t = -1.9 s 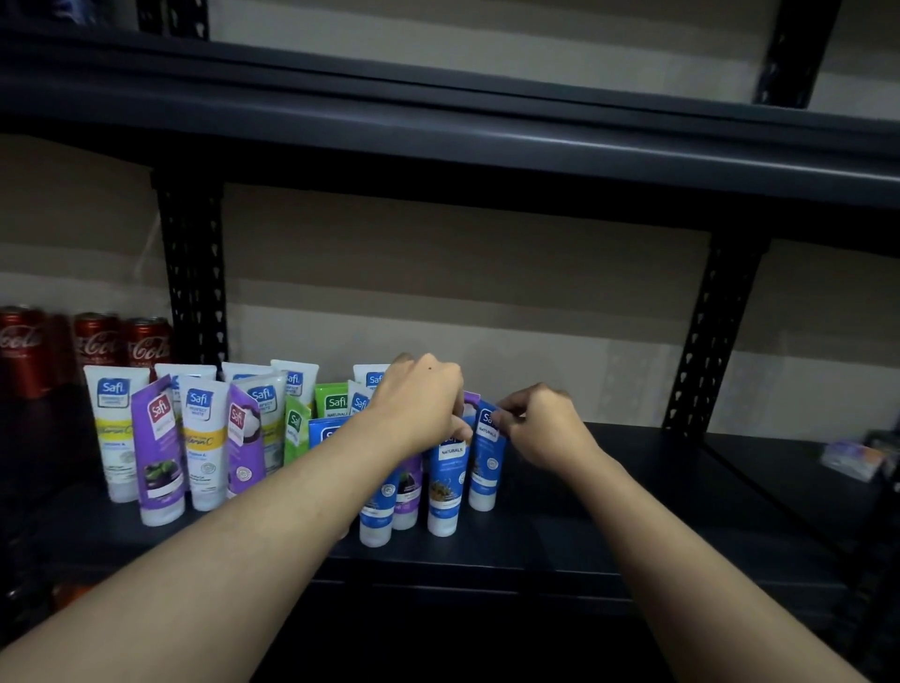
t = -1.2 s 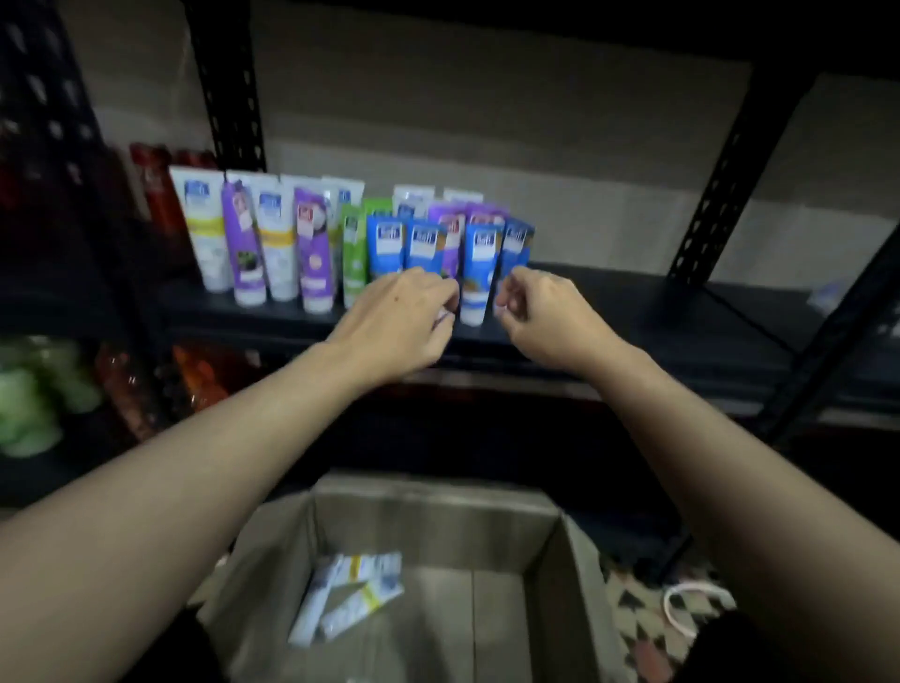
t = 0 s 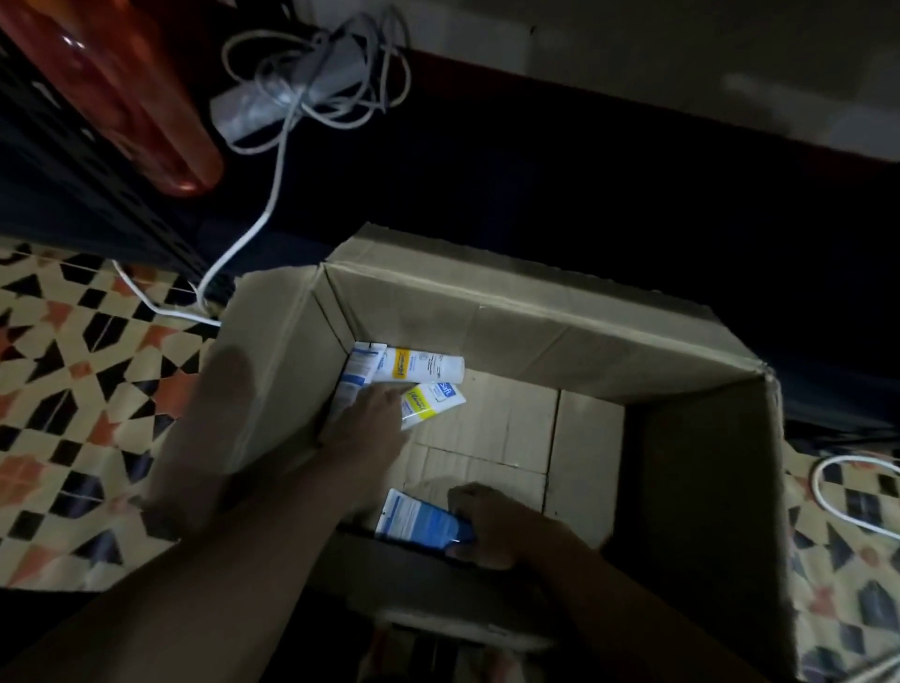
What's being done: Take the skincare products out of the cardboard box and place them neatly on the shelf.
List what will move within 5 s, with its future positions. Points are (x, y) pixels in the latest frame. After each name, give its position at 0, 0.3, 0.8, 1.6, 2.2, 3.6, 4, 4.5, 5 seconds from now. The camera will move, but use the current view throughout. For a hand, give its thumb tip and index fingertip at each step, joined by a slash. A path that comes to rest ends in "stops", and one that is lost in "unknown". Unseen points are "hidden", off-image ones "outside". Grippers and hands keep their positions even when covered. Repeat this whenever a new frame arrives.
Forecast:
white Safi tube with lemon-yellow band: (422, 404) (425, 420) (417, 444) (470, 391) hidden hidden hidden hidden hidden
light blue and white Safi tube with yellow band: (425, 524) (446, 514) (490, 476) (551, 429) hidden hidden hidden hidden hidden
left hand: (405, 431)/(397, 393) (412, 451)/(392, 425) (411, 484)/(395, 445) (483, 425)/(481, 384) unknown
right hand: (451, 555)/(456, 514) (469, 545)/(468, 513) (484, 511)/(500, 473) (555, 364)/(538, 380) unknown

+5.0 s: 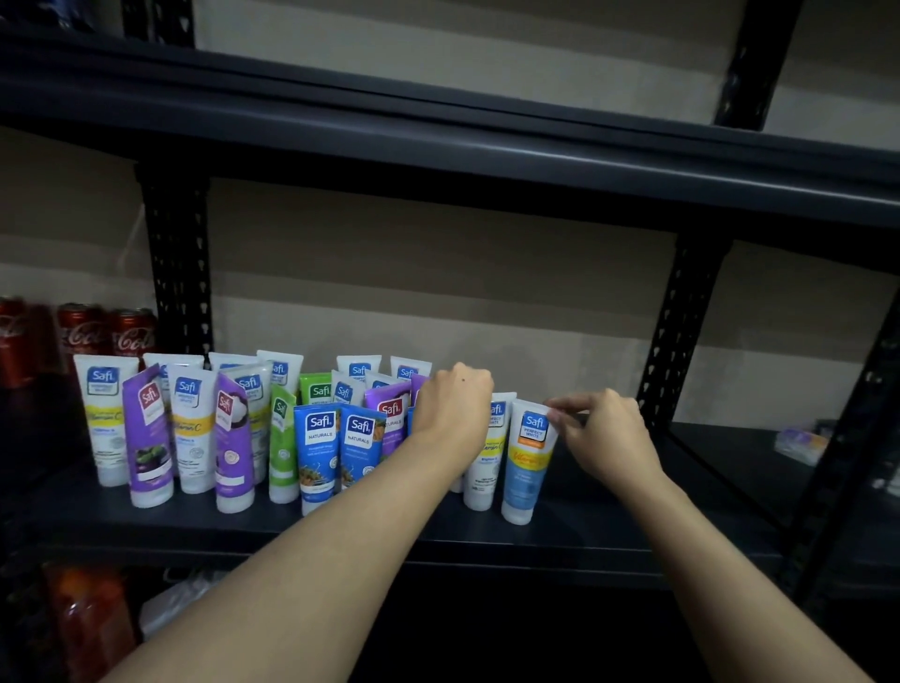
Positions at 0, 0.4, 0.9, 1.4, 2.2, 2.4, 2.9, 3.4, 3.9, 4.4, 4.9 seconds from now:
white Safi tube with golden-yellow band: outside outside outside outside outside outside outside outside (408, 612) (478, 323) (481, 307)
white Safi tube with golden-yellow band: hidden hidden hidden outside outside outside outside outside (473, 668) (626, 353) (571, 304)
left hand: (472, 396)/(474, 407) (476, 400)/(472, 405) (487, 401)/(489, 379) outside outside outside outside outside (430, 599)/(418, 571) (486, 278)/(479, 262) (490, 275)/(479, 254)
right hand: (551, 409)/(547, 401) (552, 408)/(547, 402) (558, 405)/(559, 368) (432, 663)/(426, 655) outside outside outside outside (492, 551)/(477, 536) (575, 304)/(580, 288) (553, 291)/(560, 276)

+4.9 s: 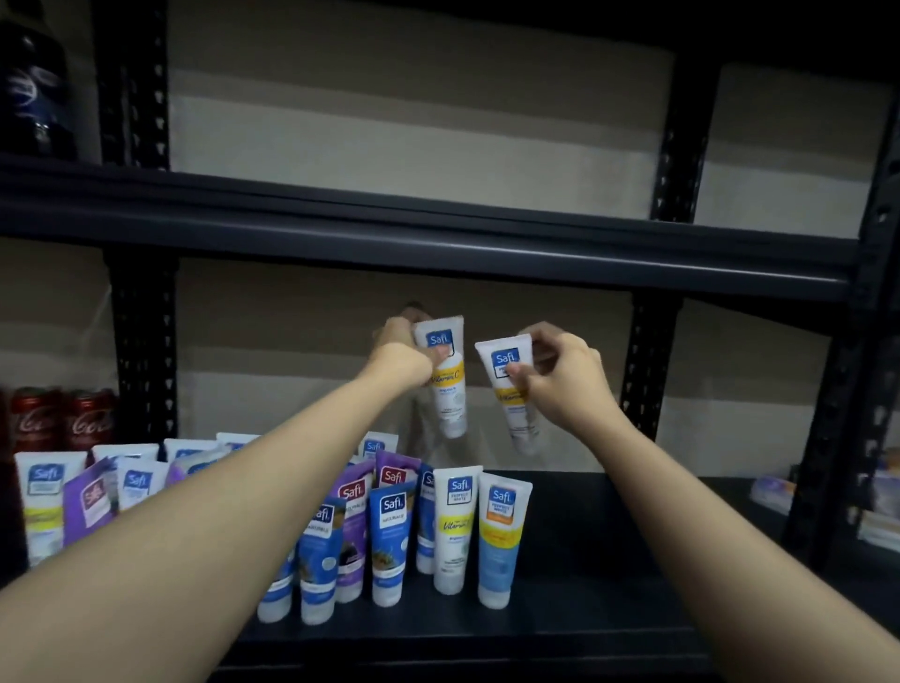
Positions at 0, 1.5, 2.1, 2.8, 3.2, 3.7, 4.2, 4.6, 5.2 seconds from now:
white Safi tube with golden-yellow band: (446, 376) (422, 447) (421, 446) (422, 446) (422, 448) (422, 447) (458, 456) stops
white Safi tube with golden-yellow band: (512, 394) (459, 453) (457, 453) (458, 454) (458, 455) (457, 455) (468, 467) stops
left hand: (449, 349)/(437, 329) (424, 436)/(417, 427) (424, 428)/(422, 431) (422, 430)/(420, 433) (418, 427)/(415, 431) (417, 428)/(416, 432) (449, 403)/(450, 404) (472, 476)/(458, 461) (473, 471)/(470, 465)
right hand: (508, 365)/(513, 351) (472, 442)/(470, 447) (466, 436)/(467, 434) (472, 436)/(473, 439) (467, 438)/(469, 438) (465, 438)/(465, 439) (472, 414)/(472, 396) (486, 464)/(493, 448) (524, 478)/(521, 478)

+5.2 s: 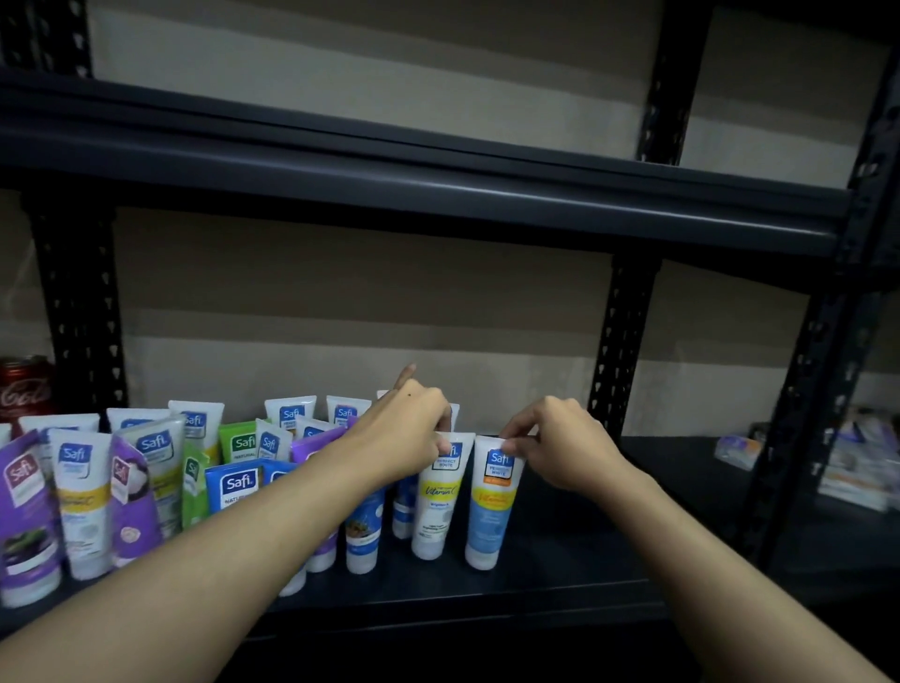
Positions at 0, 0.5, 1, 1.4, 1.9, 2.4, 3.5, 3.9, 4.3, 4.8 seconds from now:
white Safi tube with lemon-yellow band: (440, 496) (554, 437) (552, 431) (551, 434) (549, 429) (543, 422) (541, 415) (541, 414) (537, 408) (537, 408)
light blue and white Safi tube with yellow band: (492, 501) (619, 431) (604, 430) (596, 434) (598, 434) (587, 425) (581, 417) (581, 416) (582, 404) (582, 404)
left hand: (451, 435)/(448, 430) (550, 375)/(550, 372) (547, 391)/(546, 392) (549, 397)/(545, 392) (562, 475)/(537, 446) (549, 465)/(530, 445) (544, 452)/(524, 440) (542, 456)/(524, 440) (548, 467)/(514, 439) (549, 544)/(536, 516)
right hand: (504, 441)/(500, 441) (626, 378)/(621, 381) (612, 389)/(607, 389) (604, 395)/(598, 400) (586, 472)/(601, 442) (573, 466)/(586, 446) (566, 454)/(580, 444) (566, 454)/(582, 442) (566, 466)/(603, 442) (561, 482)/(556, 468)

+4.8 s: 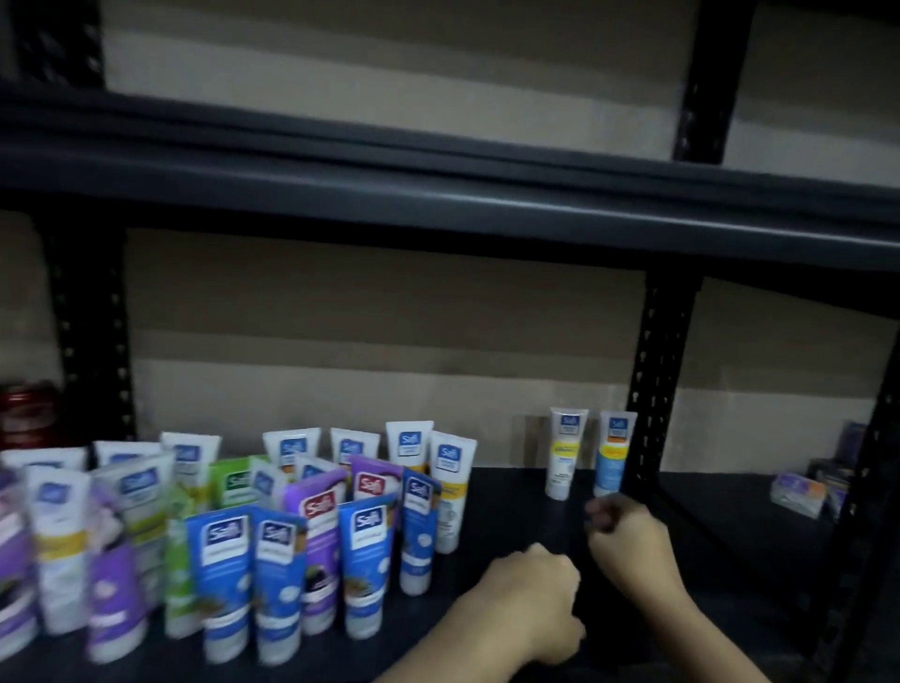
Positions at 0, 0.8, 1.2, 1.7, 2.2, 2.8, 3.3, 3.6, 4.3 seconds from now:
light blue and white Safi tube with yellow band: (291, 448) (291, 448) (293, 443) (278, 369) (263, 359) (571, 460) (623, 479) stops
light blue and white Safi tube with yellow band: (353, 448) (353, 448) (342, 447) (357, 374) (405, 374) (667, 503) stops
left hand: (579, 618)/(562, 578) (288, 403)/(295, 395) (287, 441)/(294, 421) (262, 327)/(273, 318) (226, 277)/(230, 280) (558, 387)/(564, 389) (620, 440)/(620, 437) (627, 438)/(625, 434) (622, 519)/(599, 491)
right hand: (591, 533)/(585, 516) (348, 413)/(342, 406) (342, 436)/(347, 435) (368, 332)/(367, 330) (442, 284)/(423, 288) (679, 410)/(665, 419) (683, 452)/(673, 455) (680, 450)/(668, 453) (662, 540)/(686, 491)

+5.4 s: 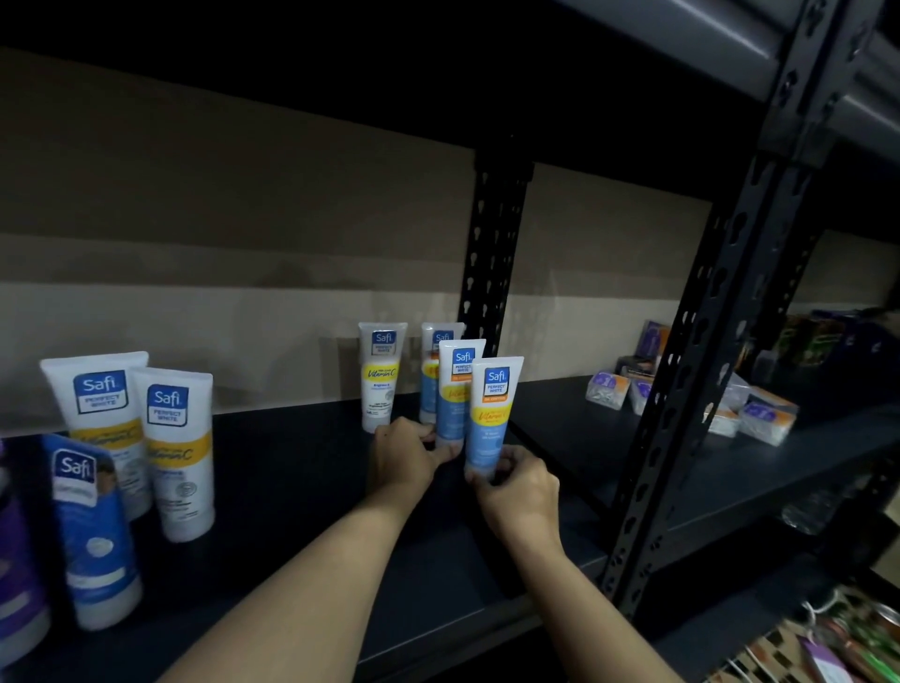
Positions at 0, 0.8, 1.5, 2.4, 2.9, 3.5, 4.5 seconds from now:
left hand: (466, 445)/(442, 431) (464, 443)/(440, 431) (467, 445)/(441, 433) outside/(109, 338) outside outside unknown
right hand: (473, 469)/(490, 452) (473, 463)/(489, 454) (475, 462)/(492, 453) (207, 400)/(190, 363) outside outside unknown

